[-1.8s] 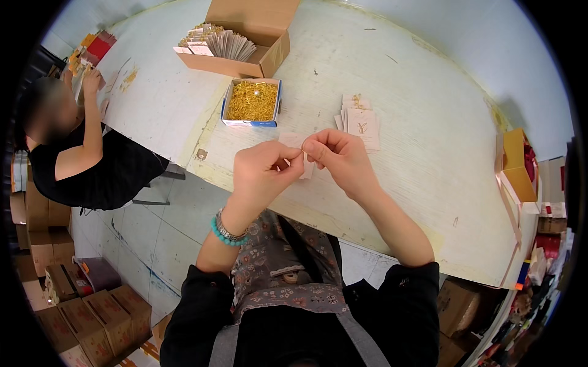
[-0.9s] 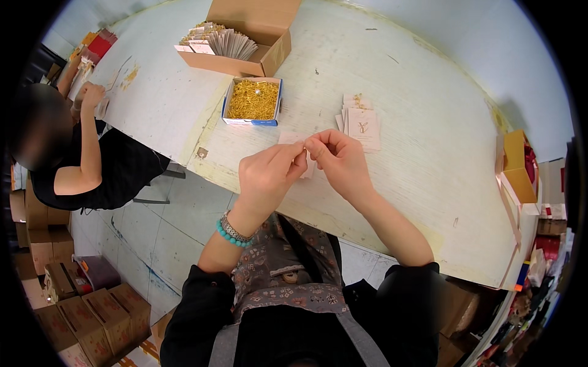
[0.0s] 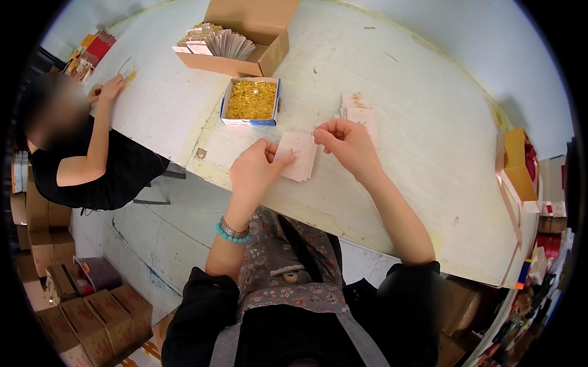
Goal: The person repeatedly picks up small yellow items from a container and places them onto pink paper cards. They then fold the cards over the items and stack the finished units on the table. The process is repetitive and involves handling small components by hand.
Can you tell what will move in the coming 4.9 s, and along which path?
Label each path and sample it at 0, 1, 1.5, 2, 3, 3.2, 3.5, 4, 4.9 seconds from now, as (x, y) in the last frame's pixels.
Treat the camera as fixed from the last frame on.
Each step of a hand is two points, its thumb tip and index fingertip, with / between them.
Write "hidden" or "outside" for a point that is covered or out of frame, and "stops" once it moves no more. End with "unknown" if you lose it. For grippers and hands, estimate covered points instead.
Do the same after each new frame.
pink paper card: (296, 155) (304, 169) (358, 130) (364, 120) stops
pink paper card: hidden hidden (305, 159) (305, 159) (305, 159) (305, 159) (305, 159) (295, 152) (302, 153)
small gold safety pin: hidden hidden hidden hidden (305, 151) (304, 145) (324, 128) (314, 139) (313, 141)
left hand: (288, 156)/(275, 155) (292, 167)/(288, 163) (259, 107)/(256, 105) (267, 102)/(264, 108) (300, 156)/(298, 150) (300, 152)/(300, 147) (303, 145)/(288, 138) (283, 140)/(273, 144) (295, 154)/(290, 151)
right hand: (316, 133)/(317, 136) (318, 134)/(318, 136) (365, 105)/(368, 102) (357, 104)/(359, 100) (311, 151)/(308, 154) (310, 150)/(308, 143) (323, 130)/(324, 136) (315, 136)/(316, 140) (316, 140)/(318, 144)

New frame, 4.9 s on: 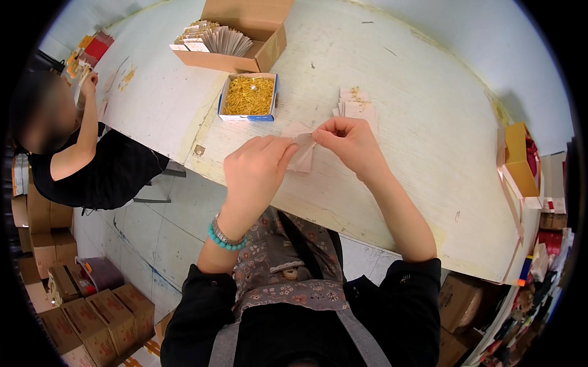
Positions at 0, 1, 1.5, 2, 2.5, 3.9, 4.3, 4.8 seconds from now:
pink paper card: (300, 148) (294, 138) (365, 120) stops
pink paper card: hidden hidden (288, 155) (288, 155) (288, 155) (292, 149) (296, 149) (303, 153)
small gold safety pin: hidden hidden hidden (253, 90) (302, 134) (314, 124) (308, 137) (314, 135)
left hand: (293, 149)/(288, 146) (290, 140)/(278, 144) (260, 103)/(256, 101) (250, 94)/(251, 92) (293, 145)/(292, 137) (288, 151)/(275, 146) (290, 152)/(280, 149) (297, 160)/(287, 156)
right hand: (315, 134)/(316, 139) (309, 136)/(315, 132) (308, 139)/(311, 134) (311, 135)/(311, 132) (308, 136)/(309, 137) (319, 126)/(317, 123) (310, 138)/(312, 141) (317, 133)/(318, 137)

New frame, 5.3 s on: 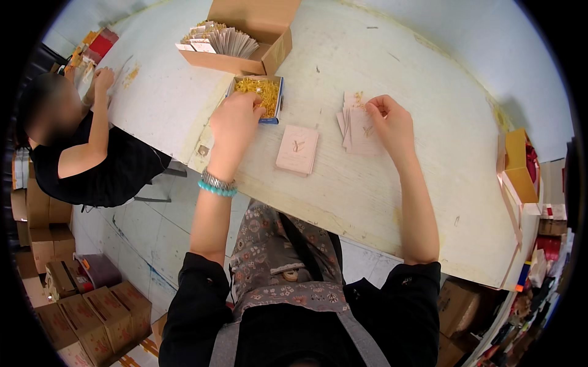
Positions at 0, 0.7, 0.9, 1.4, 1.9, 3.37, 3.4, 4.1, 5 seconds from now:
pink paper card: (297, 149) (297, 149) (297, 149) (297, 149) (297, 149) (290, 148) (292, 149) (334, 155) hidden
small gold safety pin: hidden (301, 132) (309, 141) (307, 153) (302, 145) (309, 141) (309, 140) (336, 122) hidden
left hand: (261, 107)/(257, 105) (294, 135)/(293, 132) (302, 146)/(300, 136) (300, 158)/(300, 152) (298, 149)/(300, 150) (277, 152)/(270, 150) (281, 153)/(274, 150) (305, 164)/(303, 161) (272, 105)/(278, 99)
right hand: (368, 107)/(369, 107) (311, 141)/(314, 138) (314, 143)/(316, 144) (312, 152)/(312, 156) (315, 147)/(314, 142) (311, 142)/(314, 147) (311, 142)/(314, 147) (338, 117)/(340, 120) (331, 122)/(331, 119)

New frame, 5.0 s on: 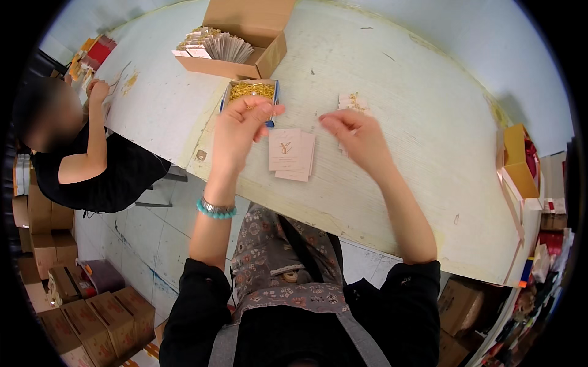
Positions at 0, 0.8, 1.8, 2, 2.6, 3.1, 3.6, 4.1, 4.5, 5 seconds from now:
pink paper card: (285, 150) (285, 150) (285, 150) (286, 149) (293, 149) (301, 154) (357, 133) (357, 135) hidden hidden
small gold safety pin: hidden (294, 158) (301, 150) (322, 126) (302, 146) (308, 140) (356, 108) hidden hidden hidden
left hand: (267, 108)/(273, 102) (291, 162)/(295, 154) (290, 152)/(287, 145) (286, 150)/(265, 135) (288, 153)/(274, 146) (298, 159)/(287, 156) (285, 141)/(279, 138) (258, 108)/(255, 106) (257, 108)/(255, 105) (255, 104)/(254, 98)
right hand: (326, 123)/(326, 120) (305, 155)/(295, 163) (305, 147)/(304, 148) (322, 127)/(322, 130) (306, 147)/(308, 148) (310, 146)/(313, 146) (359, 110)/(361, 111) (369, 108)/(367, 101) (355, 111)/(351, 106) (347, 115)/(344, 113)

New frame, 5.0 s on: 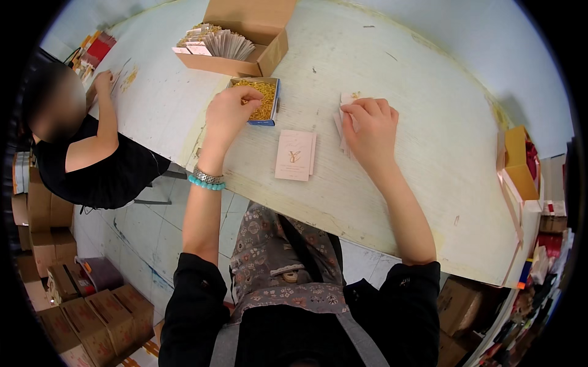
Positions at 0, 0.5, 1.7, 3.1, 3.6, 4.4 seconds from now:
pink paper card: (294, 155) (294, 155) (294, 155) (293, 154) (287, 148) (354, 131)
small gold safety pin: hidden hidden (293, 165) (315, 137) (307, 143) (355, 103)
left hand: (256, 102)/(255, 96) (291, 122)/(285, 118) (300, 171)/(297, 157) (289, 157)/(271, 158) (276, 152)/(262, 158) (297, 155)/(293, 152)
right hand: (349, 115)/(347, 112) (314, 138)/(315, 130) (309, 162)/(296, 167) (319, 137)/(323, 140) (311, 143)/(313, 147) (360, 105)/(359, 105)

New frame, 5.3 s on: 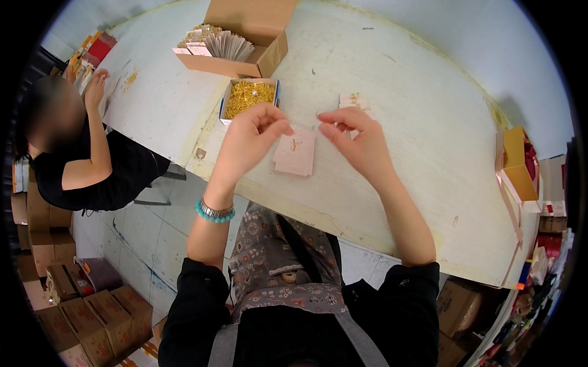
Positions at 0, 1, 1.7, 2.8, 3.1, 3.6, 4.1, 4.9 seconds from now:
pink paper card: (295, 150) (295, 150) (295, 147) (331, 167) (365, 141) stops
small gold safety pin: hidden (305, 150) (316, 147) (334, 135) (363, 114) hidden hidden hidden
left hand: (285, 123)/(285, 123) (300, 158)/(297, 149) (284, 151)/(272, 151) (317, 179)/(312, 175) (264, 119)/(260, 116) (251, 105)/(247, 102) (306, 149)/(302, 133) (302, 156)/(296, 156)
right hand: (322, 129)/(324, 125) (311, 148)/(310, 152) (320, 143)/(324, 144) (338, 131)/(340, 131) (368, 116)/(372, 115) (360, 110)/(362, 111) (315, 145)/(317, 143) (313, 144)/(307, 149)

